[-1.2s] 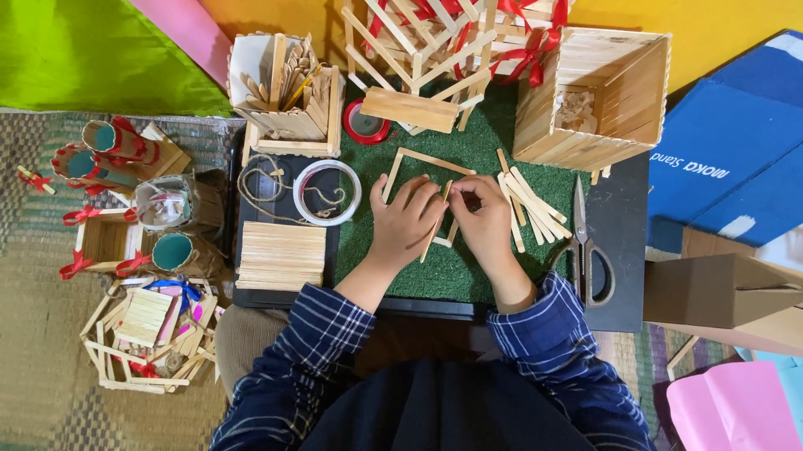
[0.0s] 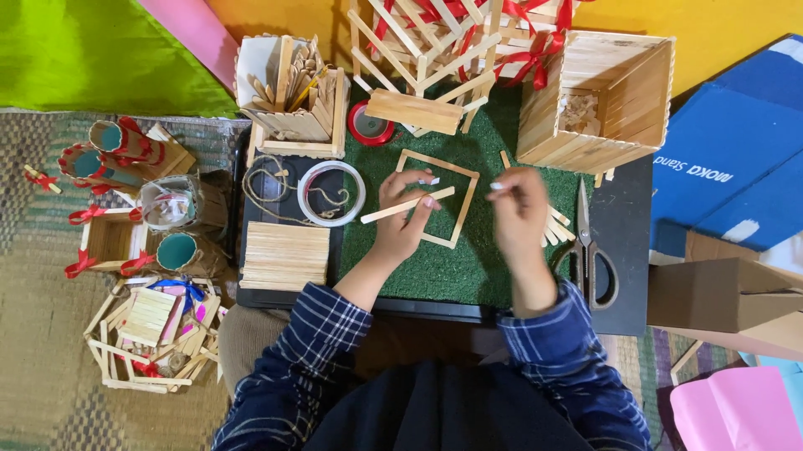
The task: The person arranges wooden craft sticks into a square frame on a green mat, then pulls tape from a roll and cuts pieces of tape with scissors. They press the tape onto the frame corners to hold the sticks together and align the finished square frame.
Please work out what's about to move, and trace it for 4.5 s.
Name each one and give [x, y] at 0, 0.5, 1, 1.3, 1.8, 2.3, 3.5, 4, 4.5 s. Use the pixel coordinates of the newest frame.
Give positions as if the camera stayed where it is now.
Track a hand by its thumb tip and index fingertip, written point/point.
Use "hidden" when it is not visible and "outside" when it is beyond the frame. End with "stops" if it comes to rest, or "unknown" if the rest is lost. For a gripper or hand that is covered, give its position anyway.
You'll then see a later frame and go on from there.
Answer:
wooden craft stick: [408, 205] [374, 188] [409, 211] [429, 197] [418, 214] stops
left hand: [435, 197]/[438, 209] [393, 176]/[402, 164] [446, 224]/[431, 226] [454, 223]/[443, 201] [381, 195]/[386, 194] [391, 209]/[391, 206] stops
right hand: [503, 188]/[494, 186] [649, 113]/[661, 85] [450, 226]/[442, 219] [456, 228]/[457, 220] [447, 226]/[444, 224] [445, 228]/[443, 224] [460, 233]/[458, 223] stops

